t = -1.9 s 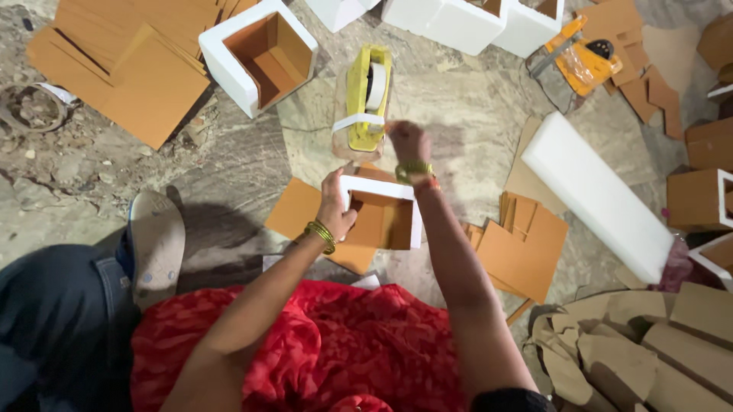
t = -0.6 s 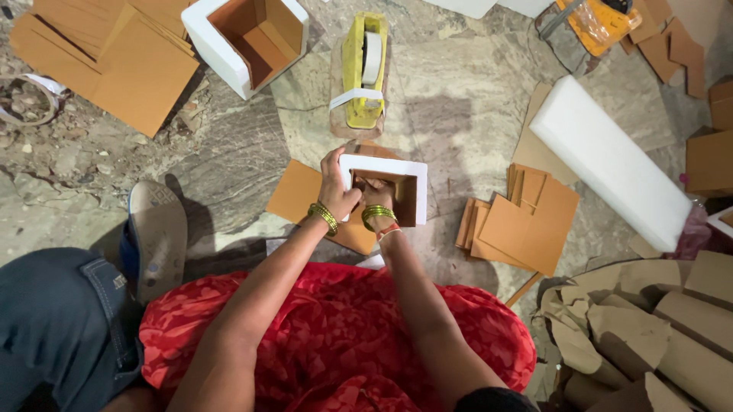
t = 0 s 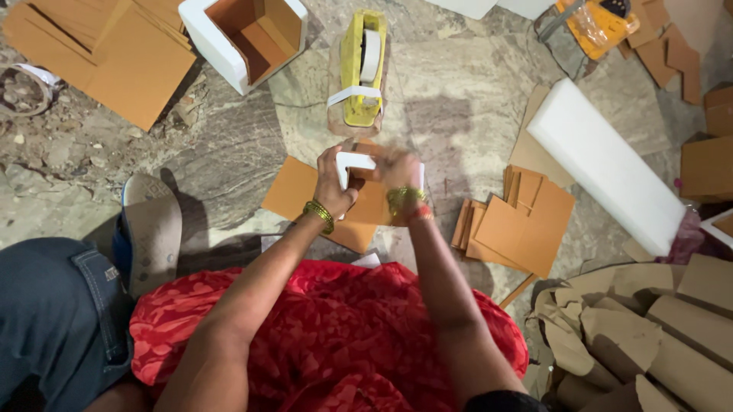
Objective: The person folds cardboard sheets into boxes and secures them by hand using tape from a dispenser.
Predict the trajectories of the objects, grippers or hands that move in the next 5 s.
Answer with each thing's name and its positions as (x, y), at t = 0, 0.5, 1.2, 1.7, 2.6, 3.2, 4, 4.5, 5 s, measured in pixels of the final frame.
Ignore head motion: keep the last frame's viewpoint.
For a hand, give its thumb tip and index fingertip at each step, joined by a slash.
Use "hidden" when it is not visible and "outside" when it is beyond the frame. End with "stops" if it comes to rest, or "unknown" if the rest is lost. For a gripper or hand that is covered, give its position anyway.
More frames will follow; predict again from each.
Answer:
white foam and cardboard box: (378, 190) (379, 191) (375, 196) (372, 200) (372, 210) (378, 205) stops
left hand: (351, 188)/(336, 147) (354, 191)/(337, 150) (350, 189)/(345, 147) (355, 195)/(337, 150) (358, 181)/(364, 158) (357, 177)/(365, 154) (361, 181)/(354, 160) (357, 184)/(358, 163) (361, 183)/(349, 167)
right hand: (377, 162)/(378, 166) (368, 117)/(363, 117) (374, 150)/(378, 148) (356, 182)/(372, 174) (376, 80)/(380, 93) (381, 184)/(372, 186) (363, 192)/(362, 200) (369, 108)/(364, 111) (364, 157)/(374, 153)

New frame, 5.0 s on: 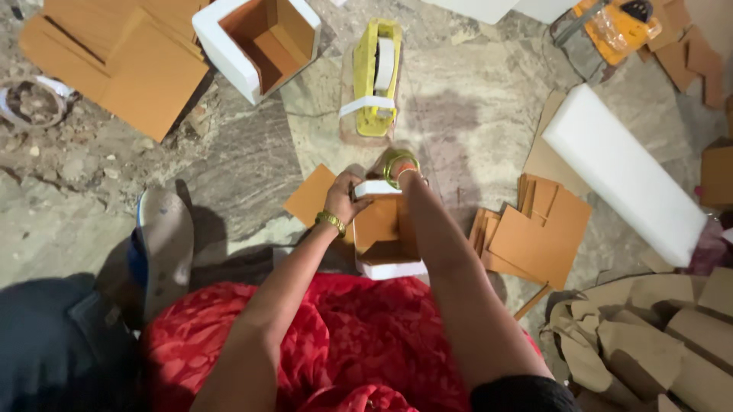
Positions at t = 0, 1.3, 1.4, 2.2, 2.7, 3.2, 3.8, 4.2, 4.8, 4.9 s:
white foam and cardboard box: (387, 228) (408, 264) (405, 258) (379, 194) (400, 201) (426, 219) (419, 222) (405, 207) (393, 191) (392, 195)
left hand: (371, 203)/(359, 186) (360, 205)/(358, 187) (366, 205)/(366, 188) (370, 189)/(372, 171) (373, 190)/(372, 172) (378, 201)/(374, 177) stops
right hand: (373, 173)/(381, 170) (404, 204)/(410, 176) (385, 196)/(389, 178) (378, 96)/(383, 106) (390, 209)/(383, 208) (365, 201)/(369, 203) (392, 158)/(395, 155) (372, 142)/(377, 145) (373, 175)/(381, 172) (373, 177)/(381, 175)

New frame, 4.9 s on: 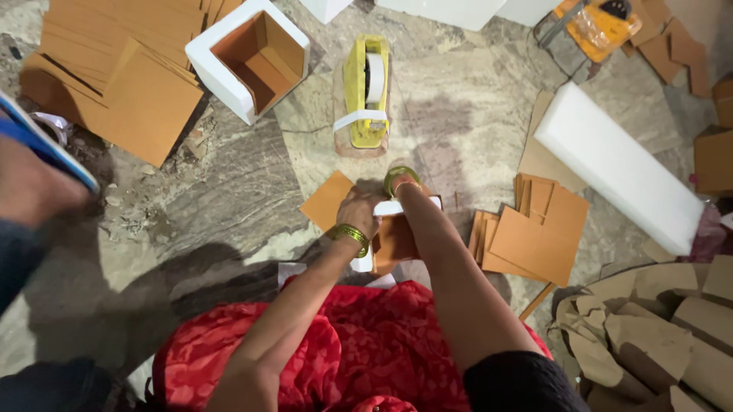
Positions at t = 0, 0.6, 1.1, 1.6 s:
white foam and cardboard box: (393, 231) (430, 283) (429, 321) outside
left hand: (379, 217)/(386, 199) (377, 227)/(380, 210) (372, 229)/(371, 208) (334, 281)/(328, 271)
right hand: (384, 192)/(391, 189) (385, 202)/(390, 202) (408, 198)/(400, 186) outside

